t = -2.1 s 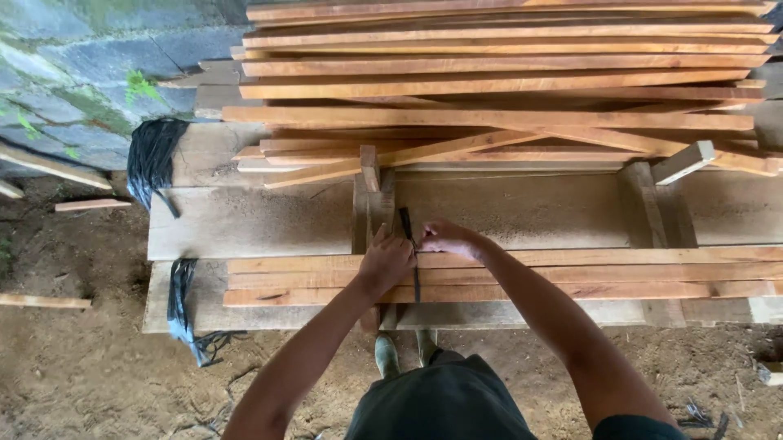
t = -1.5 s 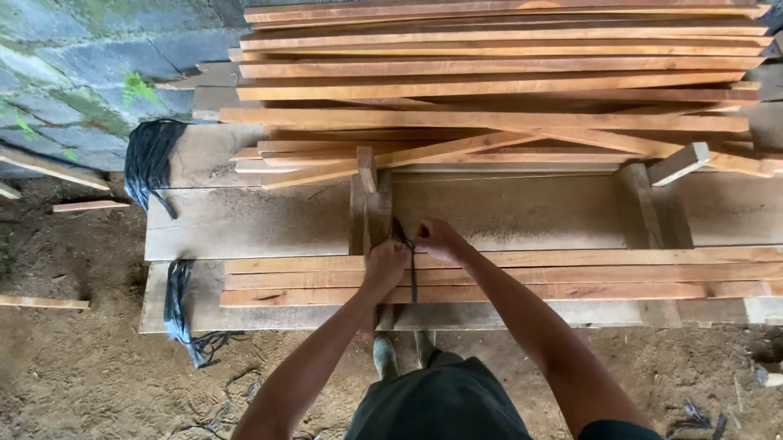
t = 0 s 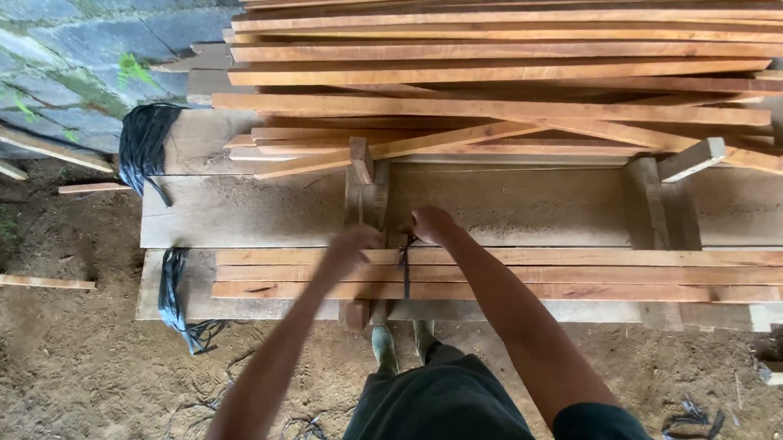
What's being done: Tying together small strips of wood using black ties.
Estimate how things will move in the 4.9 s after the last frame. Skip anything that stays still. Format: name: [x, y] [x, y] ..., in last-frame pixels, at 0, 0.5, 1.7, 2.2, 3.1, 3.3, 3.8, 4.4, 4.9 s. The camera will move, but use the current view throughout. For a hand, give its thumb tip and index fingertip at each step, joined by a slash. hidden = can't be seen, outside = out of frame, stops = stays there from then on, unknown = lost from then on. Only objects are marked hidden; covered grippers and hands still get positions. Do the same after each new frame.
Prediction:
black plastic tie: hidden hidden hidden hidden [151, 282] [151, 327] [333, 341] [475, 372] [483, 271]
bundle of wood strips: [504, 274] [504, 272] [506, 264] [486, 273] [496, 273] [519, 282] stops
left hand: [365, 227]/[375, 229] [321, 236]/[317, 252] [290, 289]/[280, 257] [197, 257]/[209, 251] [153, 281]/[172, 286] [153, 313]/[175, 311] [362, 388]/[371, 387] [438, 364]/[446, 328] [434, 266]/[447, 261]
right hand: [412, 228]/[416, 225] [430, 237]/[444, 240] [463, 232]/[464, 213] [361, 252]/[394, 233] [357, 258]/[364, 249] [333, 272]/[335, 270] [330, 371]/[323, 373] [504, 378]/[494, 389] [555, 305]/[551, 290]

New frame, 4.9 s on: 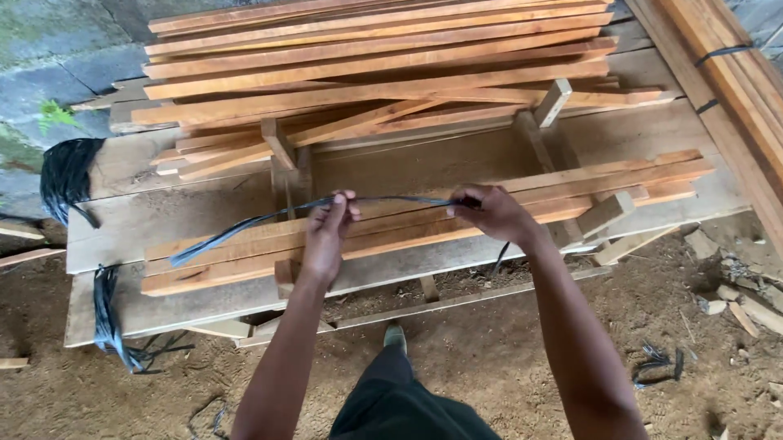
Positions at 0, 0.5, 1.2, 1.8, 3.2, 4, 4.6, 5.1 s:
black plastic tie: [385, 198] [369, 171] [504, 156] [508, 170] [522, 169] [558, 163] [529, 204] [531, 208]
left hand: [339, 197]/[352, 194] [404, 170]/[412, 179] [472, 205]/[459, 177] [453, 239]/[451, 186] [480, 263]/[486, 235] [504, 239]/[503, 231] [516, 259]/[531, 255] [524, 266]/[533, 259]
right hand: [453, 217]/[450, 208] [414, 176]/[405, 160] [497, 155]/[500, 154] [498, 171]/[499, 176] [501, 170]/[496, 167] [503, 166]/[507, 172] [522, 181]/[527, 170] [537, 226]/[534, 209]

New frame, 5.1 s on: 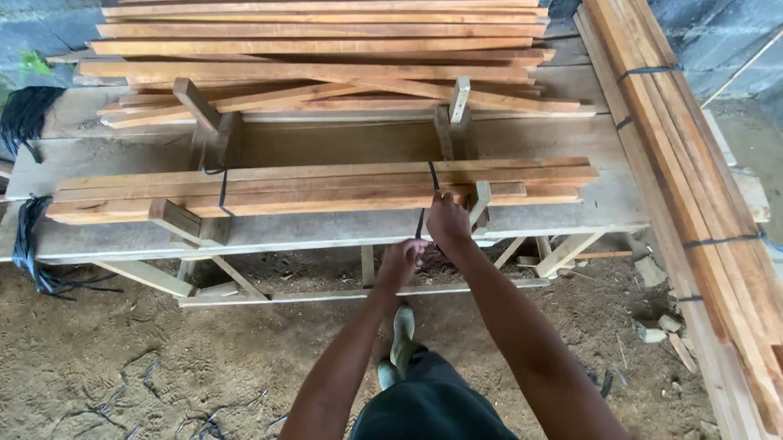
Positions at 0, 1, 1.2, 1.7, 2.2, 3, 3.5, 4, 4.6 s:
black plastic tie: [432, 196] [427, 161] [427, 159] [433, 151] [432, 159] [432, 166] [421, 171] stops
left hand: [416, 249]/[427, 244] [424, 164]/[435, 160] [423, 143]/[434, 142] [435, 117]/[440, 115] [433, 111]/[434, 102] [435, 154]/[431, 166] [421, 151]/[421, 164] [432, 161]/[429, 171] [424, 149]/[423, 163]
right hand: [437, 214]/[440, 198] [435, 139]/[432, 146] [438, 141]/[448, 152] [445, 130]/[438, 145] [429, 149]/[427, 153] [439, 127]/[434, 137] [426, 137]/[437, 143] [429, 136]/[432, 145] [432, 134]/[438, 146]

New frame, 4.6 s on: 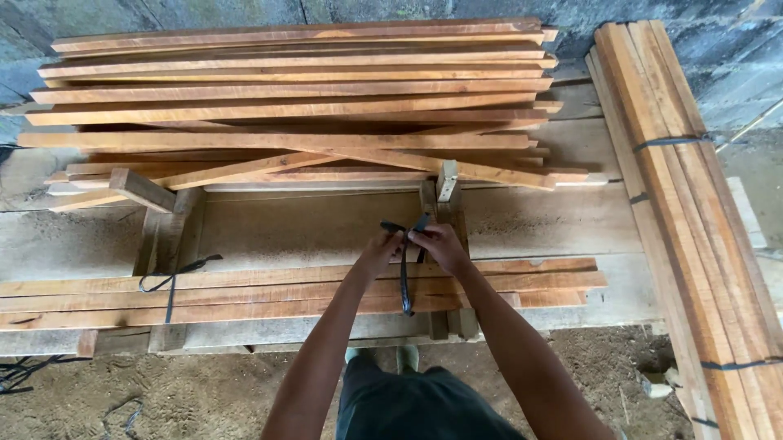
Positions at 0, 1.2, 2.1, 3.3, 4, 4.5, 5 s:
black plastic tie: [404, 259] [408, 249] [413, 245] [409, 248] [411, 251] stops
left hand: [405, 229]/[405, 239] [399, 232]/[401, 244] [394, 234]/[401, 236] [403, 235]/[403, 248] [403, 244]/[400, 260] [393, 233]/[411, 246] [393, 227]/[404, 246]
right hand: [410, 231]/[416, 247] [423, 211]/[422, 212] [424, 214]/[422, 215] [406, 238]/[409, 236] [419, 227]/[419, 228] [414, 210]/[411, 216] [405, 196]/[413, 208]

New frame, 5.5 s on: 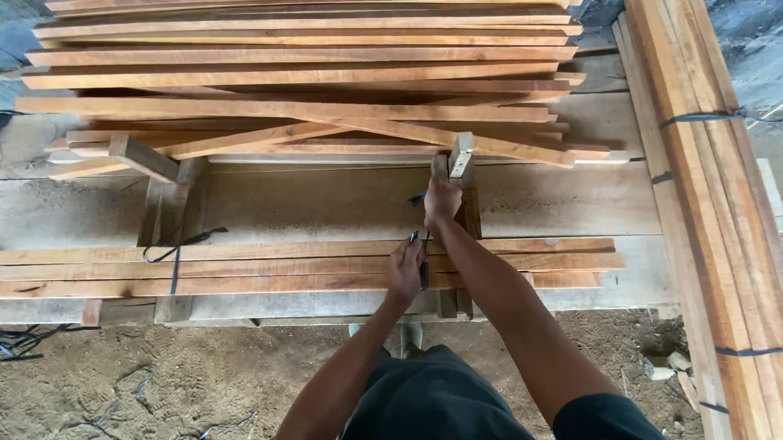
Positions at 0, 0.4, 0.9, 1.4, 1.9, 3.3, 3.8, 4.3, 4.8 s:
black plastic tie: [425, 248] [423, 258] [422, 263] [424, 256] [419, 264] stops
right hand: [432, 175]/[436, 193] [395, 199]/[406, 211] [401, 210]/[408, 218] [411, 191]/[417, 205] [401, 218]/[405, 221] [397, 214]/[400, 227] [401, 199]/[406, 212] [397, 209]/[403, 218] [399, 210]/[403, 223]

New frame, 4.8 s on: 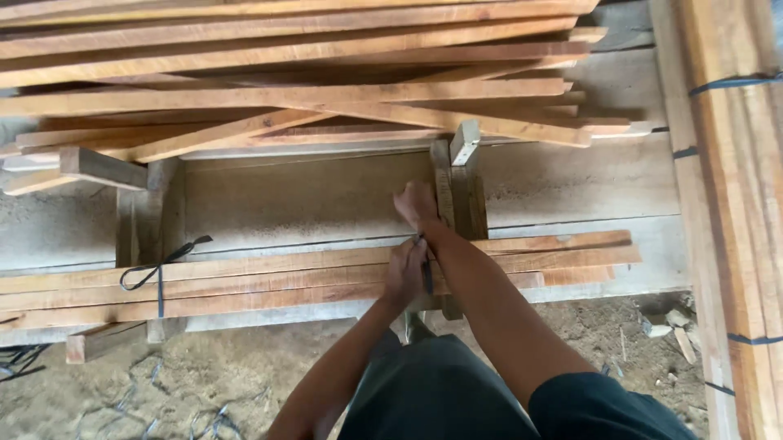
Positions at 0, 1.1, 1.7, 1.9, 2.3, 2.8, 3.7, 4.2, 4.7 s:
black plastic tie: [426, 257] [428, 244] stops
left hand: [422, 237]/[425, 263] [430, 231]/[427, 231] [415, 201]/[412, 214] [412, 201]/[413, 215] [402, 216]/[418, 200] [420, 235]/[421, 247] [432, 235]/[416, 214] [432, 243]/[426, 235] [433, 234]/[421, 231]
right hand: [398, 192]/[404, 206] [423, 163]/[424, 183] [448, 252]/[456, 244] [450, 256]/[437, 243] [445, 255]/[434, 242] [448, 258]/[436, 255] [457, 228]/[460, 240] [404, 189]/[396, 200] [430, 248]/[426, 227]

